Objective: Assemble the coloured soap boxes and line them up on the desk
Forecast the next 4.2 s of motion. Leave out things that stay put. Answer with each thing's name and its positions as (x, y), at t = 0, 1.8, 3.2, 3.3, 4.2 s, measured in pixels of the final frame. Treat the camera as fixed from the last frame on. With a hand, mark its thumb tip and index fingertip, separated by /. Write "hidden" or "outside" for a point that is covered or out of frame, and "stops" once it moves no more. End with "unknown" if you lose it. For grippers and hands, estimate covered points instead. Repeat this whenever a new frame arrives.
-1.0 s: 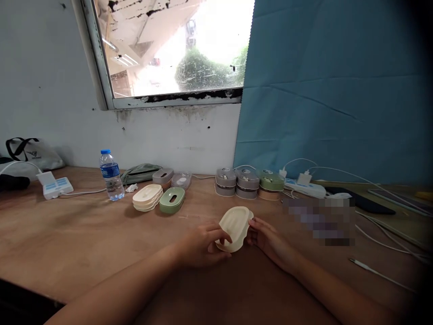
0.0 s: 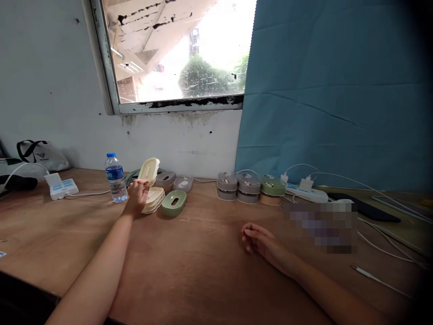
cream soap box base: (148, 172) hidden (150, 194) stops
right hand: (244, 230)/(245, 234) (244, 232)/(247, 237) (243, 232)/(246, 237) (243, 232)/(245, 238) (218, 186)/(225, 175)

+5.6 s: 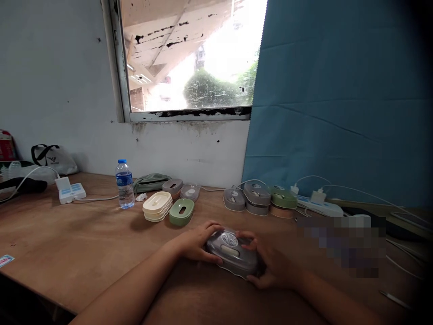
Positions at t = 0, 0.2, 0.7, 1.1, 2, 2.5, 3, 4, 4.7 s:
grey slotted soap box shell: (233, 255) (235, 255) (238, 252) (235, 253) (225, 252) (227, 254) (224, 254) (227, 252) (232, 241)
clear soap box lid: (231, 243) (234, 243) (238, 238) (257, 217) hidden hidden (189, 190) (192, 187) (192, 187)
left hand: (221, 268)/(228, 230) (224, 269)/(228, 230) (226, 269)/(225, 222) (220, 271)/(225, 235) (218, 268)/(225, 244) (217, 268)/(225, 245) (218, 268)/(225, 245) (214, 273)/(223, 232) (217, 252)/(212, 216)
right hand: (251, 278)/(242, 252) (249, 276)/(242, 245) (250, 259)/(241, 230) (270, 217)/(255, 218) unknown

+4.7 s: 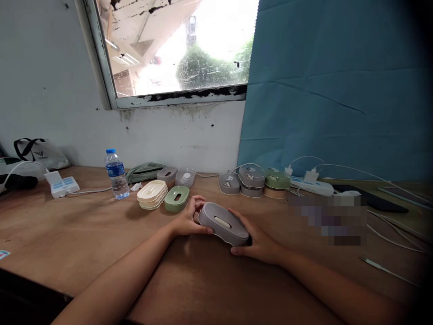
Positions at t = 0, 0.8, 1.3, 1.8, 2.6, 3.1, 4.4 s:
grey slotted soap box shell: (223, 224) (222, 226) (231, 208) (244, 196) stops
cream soap box base: hidden hidden (219, 232) (219, 232) (154, 188) stops
left hand: (210, 234)/(205, 202) (206, 244)/(207, 205) (204, 247)/(207, 204) (206, 247)/(213, 226) (157, 188)/(141, 186) (157, 191)/(143, 186) (159, 195)/(158, 186)
right hand: (232, 249)/(228, 208) (235, 254)/(227, 210) (239, 226)/(234, 201) (249, 209)/(244, 206) (247, 209)/(243, 201) (247, 209)/(243, 203) (248, 209)/(243, 205)

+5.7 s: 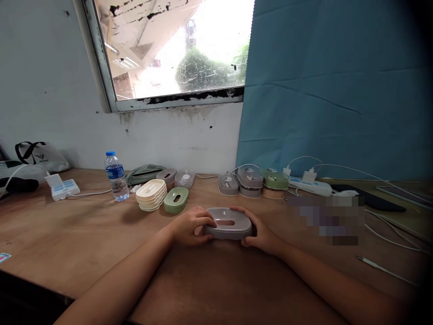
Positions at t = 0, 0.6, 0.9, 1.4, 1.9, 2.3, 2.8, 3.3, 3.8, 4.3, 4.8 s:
grey slotted soap box shell: (226, 223) (220, 209) (185, 191) (178, 192) (181, 195) (179, 194) (178, 194) (173, 192) stops
grey slotted soap box shell: (228, 187) (228, 187) (228, 187) (228, 187) (228, 187) (228, 187) (228, 187) (228, 187) (226, 184) (230, 204) (246, 239)
clear soap box lid: (228, 179) (228, 179) (228, 179) (228, 179) (228, 179) (228, 179) (228, 179) (228, 179) (227, 178) (230, 197) (235, 231)
left hand: (212, 238)/(218, 229) (217, 230)/(216, 218) (194, 205)/(194, 197) (181, 199)/(181, 191) (182, 201)/(181, 191) (186, 203)/(187, 194) (189, 208)/(188, 196) (182, 207)/(182, 194) (181, 206)/(182, 194) (188, 205)/(192, 193) (216, 258)/(222, 217)
right hand: (244, 239)/(232, 208) (243, 218)/(240, 199) (242, 216)/(238, 207) (242, 216)/(238, 210) (242, 216)/(238, 210) (241, 216)/(238, 212) (240, 218)/(237, 215) (227, 213)/(221, 197) (223, 197)/(224, 182) (241, 214)/(238, 206) (245, 256)/(245, 237)

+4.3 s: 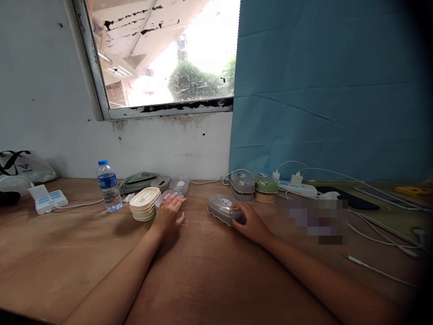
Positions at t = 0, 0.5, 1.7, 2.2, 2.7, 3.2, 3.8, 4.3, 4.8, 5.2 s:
grey slotted soap box shell: (225, 212) (227, 248) (206, 247) (204, 246) (204, 246) (207, 252) (208, 252) (213, 247) (221, 247) (224, 245)
clear soap box lid: (225, 204) (228, 239) (211, 206) (198, 195) (195, 205) (192, 210) stops
left hand: (184, 213)/(188, 201) (214, 267)/(218, 223) (188, 260)/(202, 226) (187, 258)/(202, 226) (187, 260)/(203, 229) (189, 269)/(207, 242) (188, 269)/(206, 241) (197, 260)/(205, 231) (202, 267)/(211, 226) (205, 248)/(210, 224)
right hand: (236, 220)/(233, 212) (242, 263)/(241, 243) (215, 202)/(217, 195) (199, 195)/(200, 190) (200, 215)/(197, 214) (197, 222)/(191, 217) (198, 222)/(192, 216) (226, 232)/(216, 221) (233, 270)/(219, 227) (235, 271)/(221, 229)

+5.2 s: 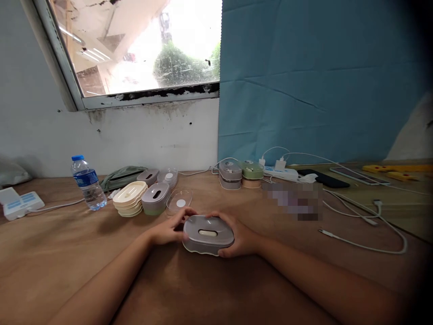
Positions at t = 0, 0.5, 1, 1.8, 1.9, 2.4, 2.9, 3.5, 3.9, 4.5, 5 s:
grey slotted soap box shell: (208, 234) (206, 241) (206, 240) (208, 227) (211, 220) (212, 215) (223, 200) (209, 221) (176, 193) (152, 191) (154, 190)
clear soap box lid: (180, 202) (184, 200) (172, 174) (168, 175) stops
cream soap box base: hidden hidden hidden hidden hidden (207, 227) (201, 214) (183, 204) (183, 204) (183, 187) (182, 184)
left hand: (191, 239)/(197, 214) (186, 208)/(189, 206) (171, 174)/(174, 170) (186, 185)/(184, 182) (193, 207)/(187, 195) (197, 220)/(191, 211) (188, 211)/(179, 209) (192, 242)/(202, 225) (175, 211)/(174, 201) (156, 199)/(155, 188) (158, 199)/(154, 188)
right hand: (221, 257)/(207, 218) (220, 266)/(204, 225) (221, 268)/(205, 226) (219, 248)/(211, 214) (220, 237)/(214, 210) (217, 229)/(217, 206) (232, 203)/(221, 197) (223, 237)/(218, 207) (214, 212)/(210, 201) (187, 194)/(188, 193) (185, 193)/(186, 188)

